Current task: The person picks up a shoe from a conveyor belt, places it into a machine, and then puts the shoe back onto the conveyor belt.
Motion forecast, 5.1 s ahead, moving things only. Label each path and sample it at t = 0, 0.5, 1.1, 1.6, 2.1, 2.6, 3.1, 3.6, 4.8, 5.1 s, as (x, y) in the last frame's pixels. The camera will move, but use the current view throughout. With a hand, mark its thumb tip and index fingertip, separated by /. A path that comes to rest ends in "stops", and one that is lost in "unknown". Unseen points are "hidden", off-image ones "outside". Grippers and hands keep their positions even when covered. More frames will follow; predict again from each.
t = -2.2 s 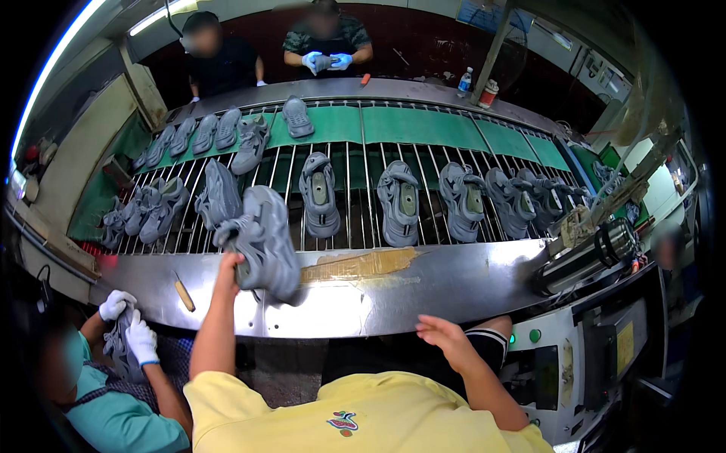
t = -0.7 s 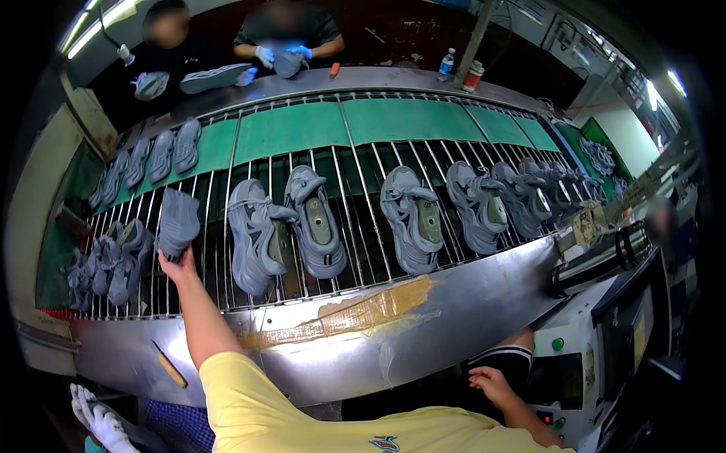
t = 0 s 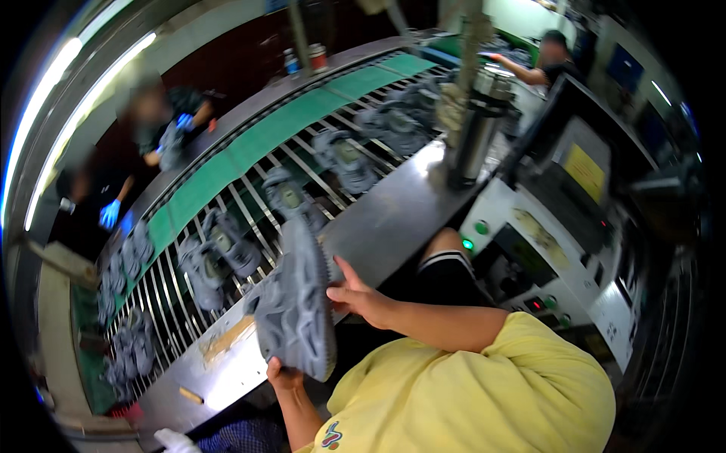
grey sneaker: (202, 275) (202, 275) (202, 275) (202, 275) (202, 275) (202, 275) (202, 275) (215, 246) (186, 254) (186, 254)
grey sneaker: (295, 300) (537, 290) (647, 288) (633, 257) (639, 263) (639, 263) hidden hidden hidden hidden
grey sneaker: hidden hidden hidden hidden hidden (558, 187) (578, 172) (594, 196) (370, 233) (222, 325)
left hand: (276, 360)/(276, 327) (492, 318)/(485, 291) (456, 272)/(451, 275) (369, 262)/(364, 268) (527, 330)/(525, 329) (482, 284)/(487, 284) (264, 259)/(251, 251) (227, 269)/(209, 257) (332, 302)/(329, 272) (226, 376)/(224, 356)
right hand: (331, 295)/(335, 267) (536, 324)/(540, 296) (653, 300)/(665, 296) (638, 248)/(649, 245) (615, 367)/(611, 372) (517, 373)/(517, 373) (569, 191)/(582, 177) (588, 168)/(597, 170) (402, 262)/(390, 227) (295, 383)/(249, 361)

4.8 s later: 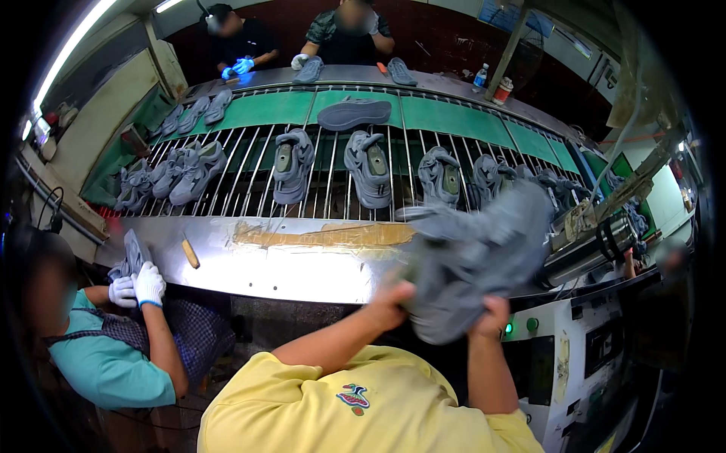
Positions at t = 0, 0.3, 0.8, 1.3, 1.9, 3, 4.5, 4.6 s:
grey sneaker: (292, 165) (292, 165) (292, 165) (292, 165) (371, 150) (361, 162) stops
grey sneaker: (474, 260) (278, 227) (234, 171) (244, 176) (313, 168) stops
grey sneaker: (354, 113) (354, 113) (354, 113) (354, 113) (354, 113) (407, 135) (602, 351) (602, 354)
left hand: (414, 290)/(419, 263) (245, 272)/(256, 253) (215, 179)/(218, 173) (226, 176)/(221, 165) (363, 138)/(359, 119) (397, 152)/(404, 123) (437, 270)/(433, 272) (436, 268)/(432, 269)
right hand: (485, 303)/(493, 269) (384, 346)/(361, 295) (444, 252)/(404, 225) (435, 211)/(408, 205) (479, 264)/(477, 256) (456, 269)/(464, 250) (623, 336)/(630, 347) (620, 333)/(626, 346)

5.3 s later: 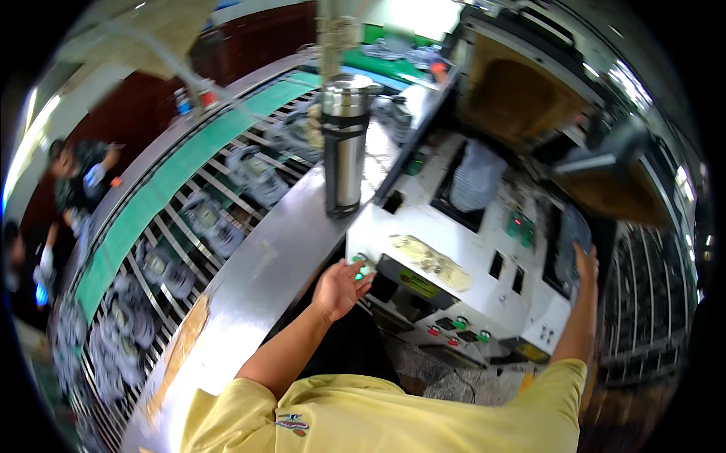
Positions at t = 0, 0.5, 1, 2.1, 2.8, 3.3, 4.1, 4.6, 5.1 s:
grey sneaker: (572, 246) (572, 244) (567, 284) (162, 391) (170, 381) stops
grey sneaker: (109, 357) (109, 357) (109, 357) (109, 357) (109, 357) (111, 360) (97, 411) (228, 345) (480, 365)
left hand: (345, 260)/(366, 262) (214, 349)/(215, 346) (236, 348)/(236, 347) (174, 411)/(164, 399) (108, 369)/(110, 366) (104, 363)/(112, 365) (99, 428)/(81, 417) (233, 358)/(261, 331) (350, 315)/(352, 321)
right hand: (576, 246)/(593, 246) (580, 227)/(587, 233) (580, 261)/(583, 249) (226, 391)/(212, 379) (230, 371)/(223, 365) (236, 376)/(233, 377) (245, 359)/(241, 355) (306, 346)/(269, 318) (495, 393)/(508, 353)

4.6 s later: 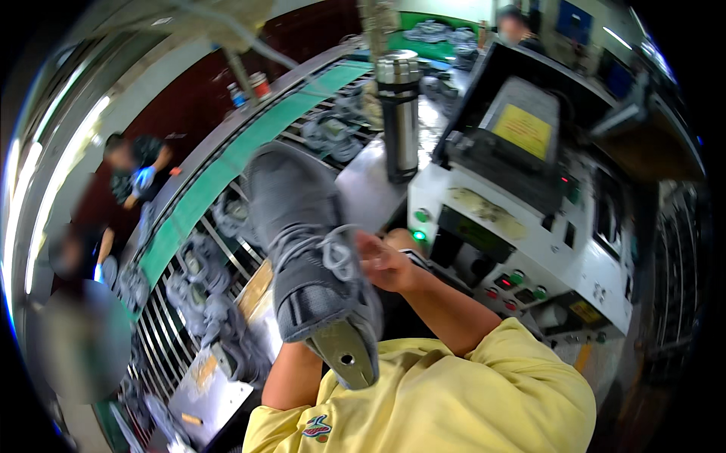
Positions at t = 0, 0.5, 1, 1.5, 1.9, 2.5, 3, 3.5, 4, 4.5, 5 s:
grey sneaker: (236, 345) (236, 345) (236, 345) (236, 345) (236, 345) (236, 345) (245, 329) (245, 364) (169, 338) (180, 331) (180, 326)
grey sneaker: (312, 260) (541, 299) (630, 204) (612, 202) stops
left hand: (318, 267)/(343, 251) (419, 250)/(420, 258) (319, 272)/(321, 277) (339, 263)/(340, 267) (497, 305)/(496, 307) (345, 262)/(341, 249) (252, 341)/(224, 332) (245, 398)/(243, 383) (167, 352)/(164, 346) (180, 351)/(172, 355) (234, 369)/(238, 371)
right hand: (384, 261)/(350, 238) (554, 328)/(562, 289) (638, 184)/(654, 170) (607, 186)/(623, 186) (613, 312)/(612, 313) (500, 327)/(502, 331) (370, 245)/(376, 247) (369, 265)/(375, 266) (432, 190)/(433, 188) (509, 141)/(526, 132) (521, 126)/(547, 124)

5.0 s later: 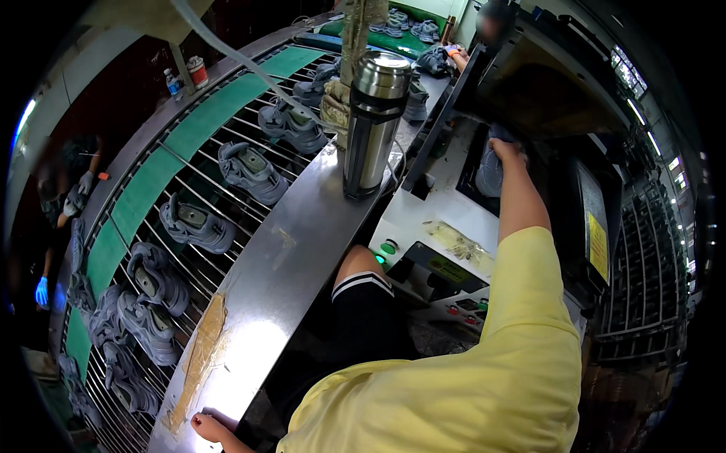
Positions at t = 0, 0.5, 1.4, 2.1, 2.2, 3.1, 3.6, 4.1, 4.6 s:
grey sneaker: (495, 165) (527, 173) (205, 420) (187, 414) stops
grey sneaker: (108, 317) (108, 317) (108, 317) (108, 317) (108, 317) (77, 330) (282, 354) (490, 216) (498, 165)
left hand: (196, 416)/(199, 416) (200, 409)/(201, 410) (219, 434)/(196, 420) (136, 342)/(141, 347) (133, 338)/(139, 346) (46, 352)/(51, 353) (180, 389)/(199, 376) (320, 305)/(312, 308) (278, 323)/(279, 327)
right hand: (493, 143)/(519, 143) (515, 178)/(555, 185) (243, 407)/(224, 408) (295, 289)/(291, 285) (296, 288)/(292, 284) (281, 336)/(273, 332) (302, 316)/(272, 345) (527, 231)/(500, 208) (498, 145)/(517, 145)

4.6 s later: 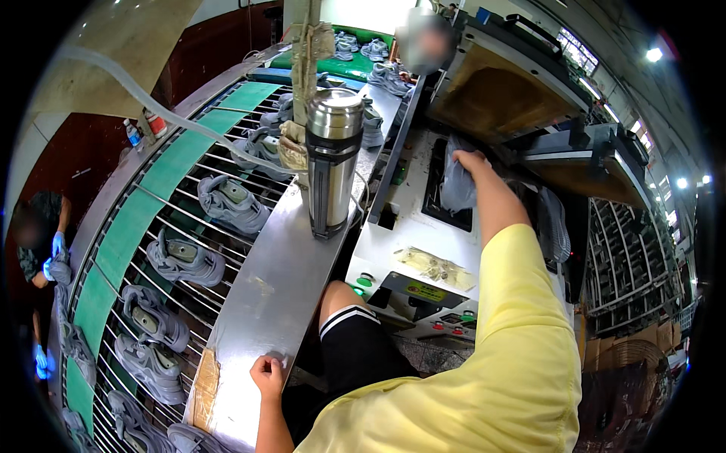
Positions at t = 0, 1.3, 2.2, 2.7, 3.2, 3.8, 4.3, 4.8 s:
grey sneaker: (150, 368) (150, 368) (150, 368) (150, 368) (139, 357) (143, 374) stops
grey sneaker: (195, 441) (195, 441) (195, 441) (195, 441) (195, 441) (195, 441) outside outside
grey sneaker: (552, 224) (563, 220) (239, 415) (227, 413) stops
left hand: (274, 360)/(276, 364) (276, 389)/(278, 388) (251, 428)/(215, 416) (181, 341)/(170, 331) (179, 352)/(175, 349) (154, 393)/(135, 386) outside outside
right hand: (456, 157)/(474, 153) (556, 220)/(581, 217) (273, 403)/(256, 392) (312, 363)/(304, 357) (332, 357)/(329, 356) (323, 362)/(321, 359) (322, 362)/(320, 361) (321, 356)/(320, 354)

